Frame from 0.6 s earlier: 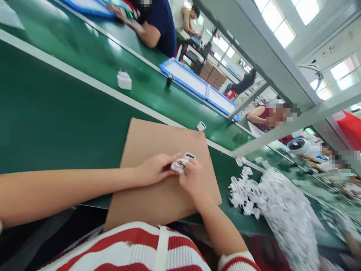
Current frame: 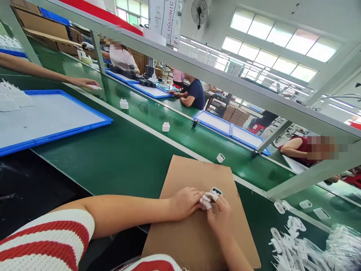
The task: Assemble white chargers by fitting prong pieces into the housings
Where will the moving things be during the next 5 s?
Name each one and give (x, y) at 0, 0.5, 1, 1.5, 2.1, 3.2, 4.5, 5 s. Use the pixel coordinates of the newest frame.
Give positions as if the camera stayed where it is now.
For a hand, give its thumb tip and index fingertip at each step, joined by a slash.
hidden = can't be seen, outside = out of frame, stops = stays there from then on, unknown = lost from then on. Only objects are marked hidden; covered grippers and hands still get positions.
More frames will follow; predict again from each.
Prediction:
white charger housing: (204, 201) (212, 207) (210, 209) (203, 143) (158, 119) stops
white prong piece: (208, 198) (224, 211) (220, 214) (205, 140) (157, 115) stops
white charger housing: (221, 158) (221, 158) (221, 158) (221, 158) (208, 146) (216, 190) (209, 190) (209, 187)
white prong piece: hidden hidden hidden hidden (298, 245) (229, 191) (212, 187) (212, 188)
left hand: (201, 207)/(205, 199) (207, 209)/(214, 204) (205, 216)/(211, 210) (199, 144)/(197, 139) (202, 147)/(204, 148) (214, 200)/(214, 195) (212, 204)/(209, 202) (212, 204)/(207, 202)
right hand: (209, 203)/(205, 197) (213, 214)/(217, 207) (207, 218)/(212, 212) (280, 257)/(279, 254) (294, 252)/(296, 249) (224, 195)/(226, 190) (217, 200)/(216, 189) (220, 205)/(213, 195)

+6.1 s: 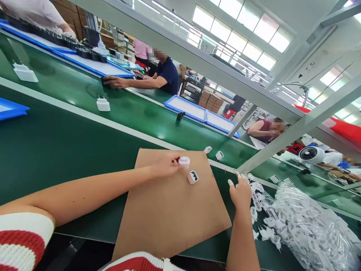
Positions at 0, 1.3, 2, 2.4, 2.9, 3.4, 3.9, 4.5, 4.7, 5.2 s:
white charger housing: (184, 163) (154, 132) (154, 132) (154, 132) (154, 132) (154, 132) (154, 132) (154, 132) hidden hidden
white prong piece: (184, 159) (154, 128) (154, 128) (154, 128) (154, 128) (154, 128) (154, 128) hidden hidden hidden
white charger housing: (208, 150) (200, 139) (191, 198) (188, 184) (190, 184) (187, 186) (186, 188) (180, 190) (181, 186) (181, 186)
white prong piece: hidden (222, 186) (213, 179) (205, 190) (203, 187) (196, 182) (192, 182) (190, 183) (192, 182) (182, 184)
left hand: (184, 166)/(184, 162) (200, 142)/(199, 139) (188, 204)/(191, 199) (186, 192)/(189, 185) (190, 191)/(190, 186) (190, 194)/(189, 190) (191, 199)/(186, 189) (183, 204)/(192, 187) (186, 198)/(187, 186) (188, 194)/(187, 193)
right hand: (230, 179)/(234, 173) (214, 184)/(216, 190) (212, 182)/(214, 177) (213, 196)/(204, 194) (200, 195)/(205, 188) (200, 185)/(199, 179) (195, 186)/(199, 182) (198, 187)/(200, 181) (198, 185)/(199, 178) (194, 191)/(186, 185)

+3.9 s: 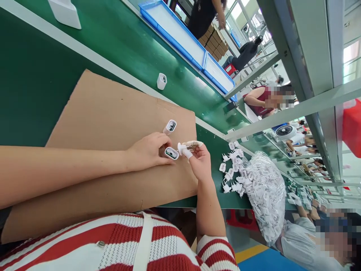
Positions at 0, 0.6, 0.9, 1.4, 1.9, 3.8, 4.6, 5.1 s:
white charger housing: (171, 154) (163, 155) (165, 150) (164, 151) (162, 151) (72, 17) stops
white prong piece: (182, 149) (179, 151) (182, 148) (166, 150) (165, 149) outside stops
white charger housing: (162, 81) (162, 81) (162, 81) (162, 81) (162, 81) hidden (165, 159) (159, 157)
white prong piece: hidden hidden hidden hidden hidden (220, 151) (183, 148) (164, 156)
left hand: (175, 162)/(169, 149) (164, 166)/(177, 149) (170, 160)/(171, 146) (172, 157)/(170, 154) (171, 157)/(167, 156) unknown
right hand: (182, 150)/(187, 145) (185, 151)/(188, 144) (185, 149)/(188, 141) (179, 154)/(171, 146) (179, 157)/(169, 149) (213, 148)/(211, 142) (183, 147)/(184, 144) (169, 157)/(167, 149)

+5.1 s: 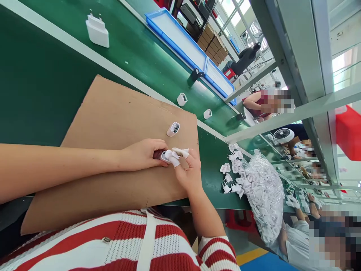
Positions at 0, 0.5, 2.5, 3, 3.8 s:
white charger housing: (166, 157) (159, 155) (110, 17) stops
white prong piece: (171, 155) (163, 153) (107, 0) stops
white charger housing: (182, 99) (182, 99) (157, 72) (166, 134) (162, 150)
white prong piece: hidden hidden (229, 158) (208, 145) (176, 147)
left hand: (170, 162)/(162, 159) (169, 162)/(161, 158) (177, 80)/(168, 74) (162, 145)/(173, 123) (164, 156)/(164, 150)
right hand: (173, 157)/(171, 149) (173, 159)/(166, 155) (224, 159)/(224, 155) (204, 148)/(210, 141) (174, 149)/(177, 145)

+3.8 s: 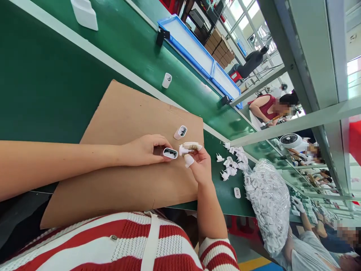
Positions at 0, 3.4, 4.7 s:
white charger housing: (170, 154) (156, 69) (156, 69)
white prong piece: (184, 151) (157, 59) (157, 59)
white charger housing: (167, 80) hidden (173, 150)
white prong piece: hidden (228, 150) (186, 148)
right hand: (183, 153)/(185, 148) (226, 150)/(229, 144) (184, 149)/(186, 142)

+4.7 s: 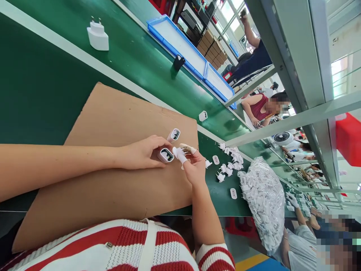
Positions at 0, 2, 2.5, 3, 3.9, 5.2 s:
white charger housing: (166, 155) hidden hidden (162, 77) (162, 77) hidden
white prong piece: (178, 153) hidden hidden (163, 70) (163, 70) hidden
white charger housing: (203, 116) (203, 116) (179, 127) (152, 139) (169, 158) hidden
white prong piece: hidden (210, 162) (209, 151) (213, 148) (178, 158) hidden
right hand: (177, 153)/(179, 145) (207, 168)/(209, 161) (206, 154)/(211, 145) (216, 144)/(213, 143) (178, 159)/(174, 153) (189, 152)/(197, 142)

